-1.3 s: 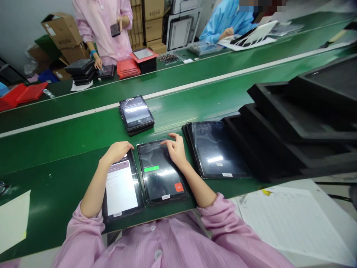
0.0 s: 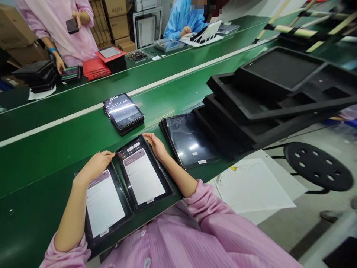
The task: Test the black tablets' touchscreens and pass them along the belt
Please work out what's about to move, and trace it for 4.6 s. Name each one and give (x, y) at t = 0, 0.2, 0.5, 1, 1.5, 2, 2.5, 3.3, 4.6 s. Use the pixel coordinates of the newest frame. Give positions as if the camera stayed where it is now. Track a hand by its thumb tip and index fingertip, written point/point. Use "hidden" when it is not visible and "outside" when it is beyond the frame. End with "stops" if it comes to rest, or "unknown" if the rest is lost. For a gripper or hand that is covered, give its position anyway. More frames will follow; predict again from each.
left hand: (111, 154)/(117, 155) (104, 157)/(109, 152) (105, 162)/(108, 150) (104, 175)/(105, 150) (111, 181)/(112, 152) (110, 188)/(111, 153) (110, 182)/(117, 170) (111, 181)/(116, 166) (111, 182)/(116, 166)
right hand: (152, 131)/(141, 136) (148, 135)/(142, 137) (144, 142)/(140, 145) (141, 162)/(139, 136) (150, 152)/(144, 150) (154, 158)/(148, 162) (151, 151)/(152, 149) (151, 151)/(151, 147) (152, 151)/(150, 147)

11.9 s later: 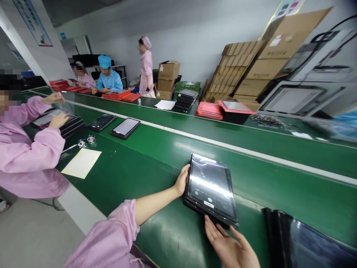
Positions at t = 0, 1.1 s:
black tablet with white label: (211, 186) (222, 156)
black tablet with white label: (210, 196) (217, 163)
right hand: (224, 225)/(219, 221) (207, 188)/(205, 184)

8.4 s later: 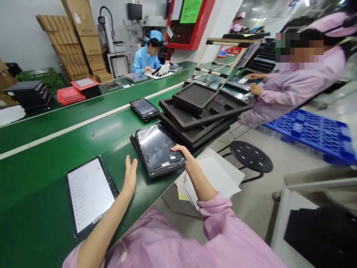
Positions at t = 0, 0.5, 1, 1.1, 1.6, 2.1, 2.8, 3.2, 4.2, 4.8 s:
pen: hidden hidden hidden hidden hidden (189, 180) (208, 176) (206, 177) (196, 178) (196, 178)
left hand: (135, 160)/(130, 155) (139, 150)/(139, 147) (139, 150)/(140, 147) (139, 150)/(138, 147) (138, 149)/(135, 144) (201, 214)/(189, 191) (202, 216)/(201, 202) (202, 216)/(202, 203) (70, 213)/(71, 196) (73, 202)/(58, 179)

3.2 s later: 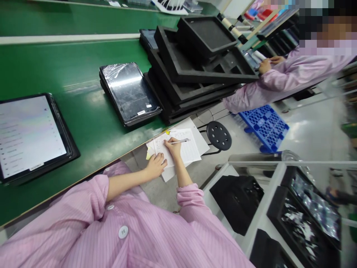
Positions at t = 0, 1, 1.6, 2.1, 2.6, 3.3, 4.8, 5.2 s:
stacked tablets with lit screen: (31, 137) (31, 137) (31, 137) (31, 137) (34, 139) (25, 138) (39, 147) (34, 146)
pen: (179, 141) (170, 141) stops
left hand: (163, 171)/(167, 162) outside/(1, 135) (4, 142)/outside outside (16, 135)/outside outside outside outside/(1, 121)
right hand: (165, 141)/(170, 146) (175, 137)/(173, 131) (55, 116)/(24, 104) unknown

